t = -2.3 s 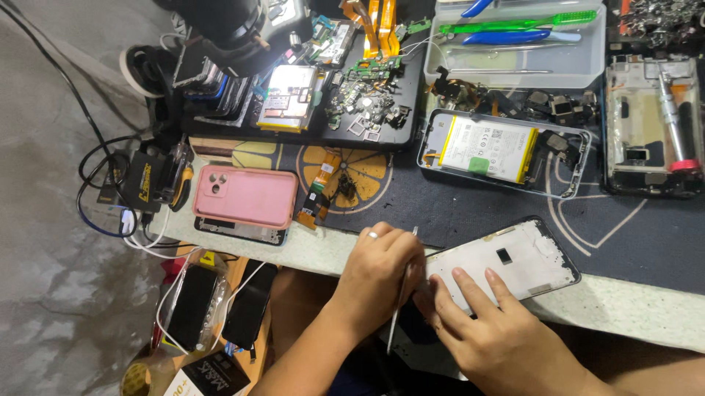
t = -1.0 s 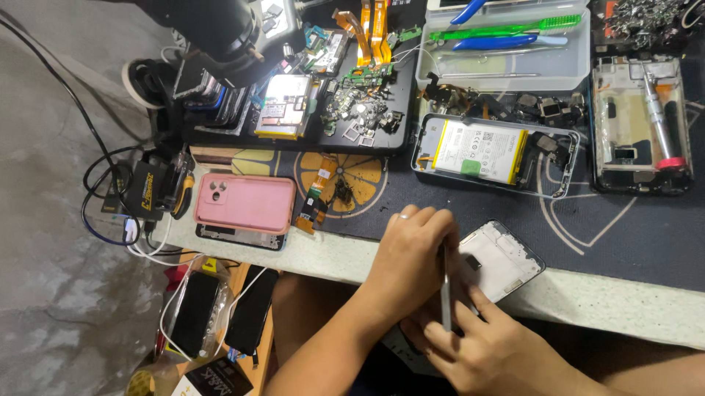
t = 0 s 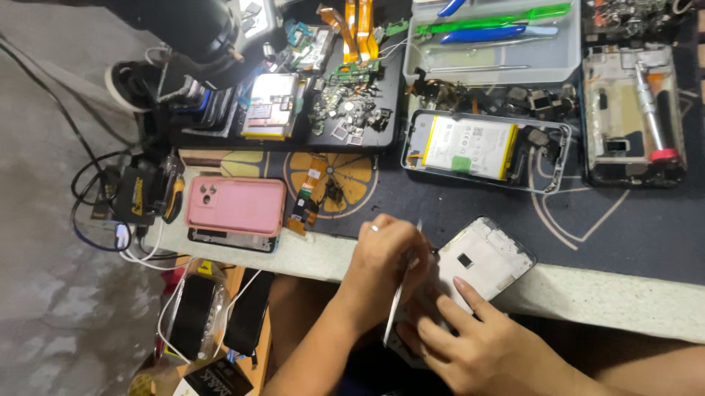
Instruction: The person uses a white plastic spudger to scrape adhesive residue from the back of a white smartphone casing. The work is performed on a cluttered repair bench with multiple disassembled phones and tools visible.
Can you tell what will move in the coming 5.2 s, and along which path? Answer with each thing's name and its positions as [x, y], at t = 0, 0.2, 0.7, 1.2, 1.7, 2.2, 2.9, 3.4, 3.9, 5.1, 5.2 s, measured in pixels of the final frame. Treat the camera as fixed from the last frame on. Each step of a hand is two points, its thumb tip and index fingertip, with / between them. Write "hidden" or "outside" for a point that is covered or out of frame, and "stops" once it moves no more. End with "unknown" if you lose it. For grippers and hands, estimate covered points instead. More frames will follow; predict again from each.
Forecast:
white smartphone casing: [463, 282] [461, 283] [463, 283] [460, 285] [463, 282] [452, 287] [461, 277] [464, 283] [450, 297] stops
thin silvery-white scraping tool: [401, 284] [408, 283] [405, 260] [417, 284] [407, 284] [371, 270] [403, 299] [400, 300] [402, 282] [386, 296] [386, 299]
left hand: [418, 266]/[418, 258] [428, 260]/[422, 256] [420, 225]/[425, 214] [438, 249]/[427, 249] [428, 254]/[420, 253] [409, 234]/[415, 212] [428, 270]/[436, 261] [428, 274]/[435, 266] [432, 249]/[428, 236] [411, 279]/[404, 268] [413, 281]/[406, 270]
right hand: [436, 366]/[413, 329] [435, 365]/[416, 330] [432, 365]/[409, 331] [432, 371]/[413, 337] [430, 363]/[421, 341] [440, 354]/[418, 323] [509, 334]/[476, 296] [499, 265]/[513, 229] [467, 259]/[471, 223] [462, 256]/[463, 214] [462, 254]/[460, 217]

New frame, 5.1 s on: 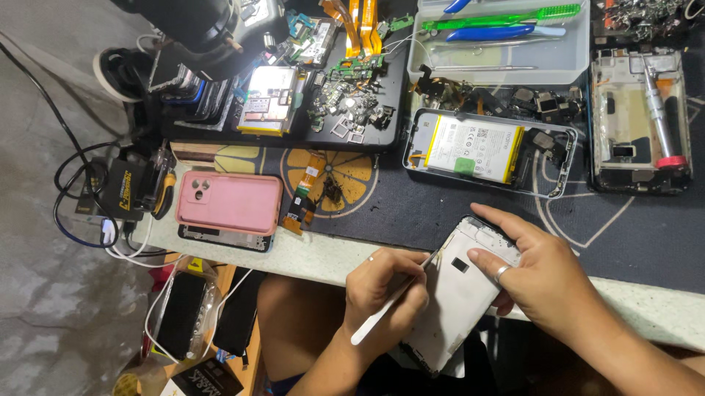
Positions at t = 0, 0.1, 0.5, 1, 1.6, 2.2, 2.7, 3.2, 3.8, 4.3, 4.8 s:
thin silvery-white scraping tool: [394, 298] [395, 302] [401, 302] [412, 287] [420, 280] [407, 297] [383, 314] [388, 319] [391, 325] [387, 350] [388, 348]
left hand: [420, 281]/[414, 270] [422, 283]/[416, 272] [428, 281]/[420, 273] [439, 269]/[433, 260] [444, 262]/[437, 254] [431, 276]/[429, 265] [410, 295]/[405, 290] [412, 300]/[404, 292] [412, 302]/[408, 296] [407, 319]/[401, 318] [406, 317]/[403, 312]

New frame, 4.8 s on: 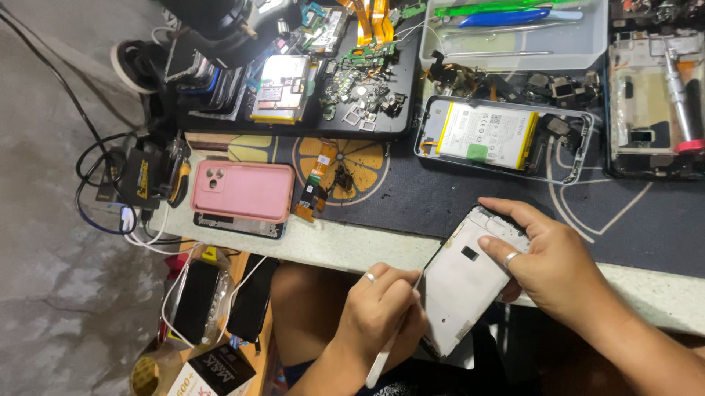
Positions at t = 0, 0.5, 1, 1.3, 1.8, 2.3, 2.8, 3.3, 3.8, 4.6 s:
thin silvery-white scraping tool: [395, 329] [411, 304] [428, 277] [440, 258] [436, 254] [432, 250] [432, 247] stops
left hand: [414, 300]/[411, 294] [432, 270]/[429, 269] [449, 247]/[449, 242] [465, 233]/[464, 230] [460, 234]/[456, 229] [461, 232]/[455, 227] [462, 228]/[454, 224] stops

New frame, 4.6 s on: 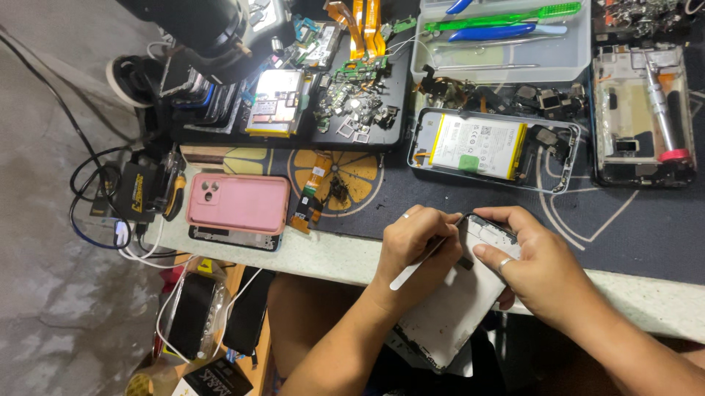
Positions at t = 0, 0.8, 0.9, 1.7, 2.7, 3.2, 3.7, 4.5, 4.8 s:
white smartphone casing: [455, 293] [456, 293] [456, 293] [456, 304] [457, 309] [456, 307] [458, 307] [459, 308] [487, 318]
thin silvery-white scraping tool: [426, 254] [427, 252] [427, 254] [439, 247] [317, 274] [434, 246] [400, 259] [430, 251] [430, 254]
left hand: [456, 236]/[448, 232] [460, 235]/[452, 234] [457, 234]/[449, 231] [465, 227]/[459, 218] [346, 236]/[332, 246] [456, 233]/[446, 231] [418, 247]/[405, 241] [455, 236]/[445, 235] [451, 236]/[445, 236]
right hand: [473, 246]/[475, 215] [473, 245]/[474, 218] [472, 243]/[475, 218] [472, 253]/[469, 223] [468, 251]/[464, 228] [467, 252]/[462, 225] [468, 250]/[463, 225] [467, 250]/[460, 224] [479, 253]/[484, 206]

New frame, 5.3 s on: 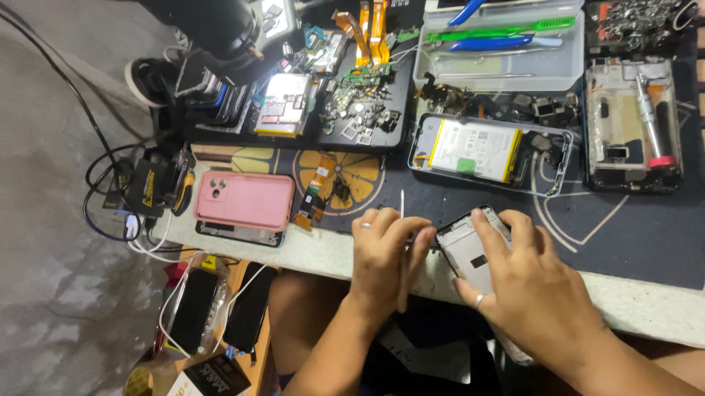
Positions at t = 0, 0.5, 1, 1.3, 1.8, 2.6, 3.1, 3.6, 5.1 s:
white smartphone casing: [496, 286] [502, 283] [503, 283] [502, 283] [502, 284] [505, 284] [506, 285] [508, 285] [537, 289]
thin silvery-white scraping tool: [403, 251] [379, 260] [385, 270] [386, 279] [395, 283] [399, 288] [403, 293] [413, 284] [423, 283]
left hand: [432, 231]/[427, 220] [398, 251]/[401, 233] [407, 255]/[409, 243] [417, 268]/[418, 252] [421, 270]/[423, 258] [428, 269]/[426, 260] [433, 268]/[431, 260] [433, 265]/[431, 258] [450, 261]/[446, 257]
right hand: [461, 286]/[483, 212] [466, 288]/[470, 236] [470, 300]/[468, 238] [472, 297]/[468, 236] [472, 300]/[468, 239] [475, 299]/[465, 236] [477, 300]/[465, 239] [475, 302]/[465, 236] [482, 304]/[464, 239]

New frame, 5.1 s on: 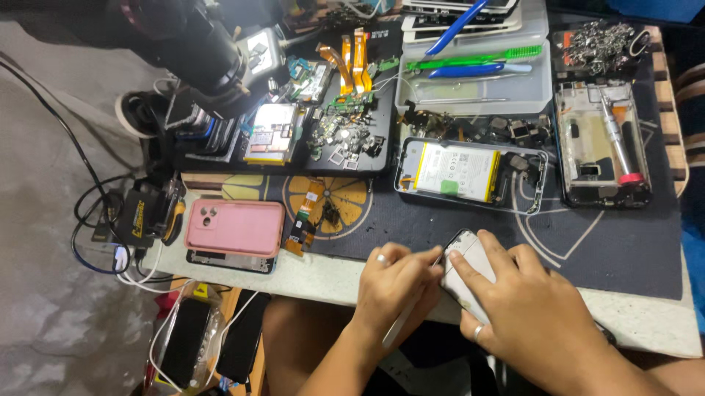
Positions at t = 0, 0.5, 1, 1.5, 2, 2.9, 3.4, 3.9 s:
thin silvery-white scraping tool: [412, 301] [400, 314] [395, 310] [375, 318] [386, 329] [406, 327] [407, 320] [414, 314]
left hand: [437, 279]/[432, 274] [424, 292]/[423, 286] [421, 286]/[421, 276] [405, 303]/[406, 290] [410, 304]/[410, 292] [429, 288]/[426, 278] [430, 284]/[426, 278] [436, 280]/[434, 272]
right hand: [471, 319]/[450, 255] [474, 326]/[449, 263] [470, 326]/[444, 263] [466, 326]/[444, 262] [469, 328]/[445, 262] [469, 328]/[444, 263] [472, 330]/[444, 263] [472, 333]/[446, 265]

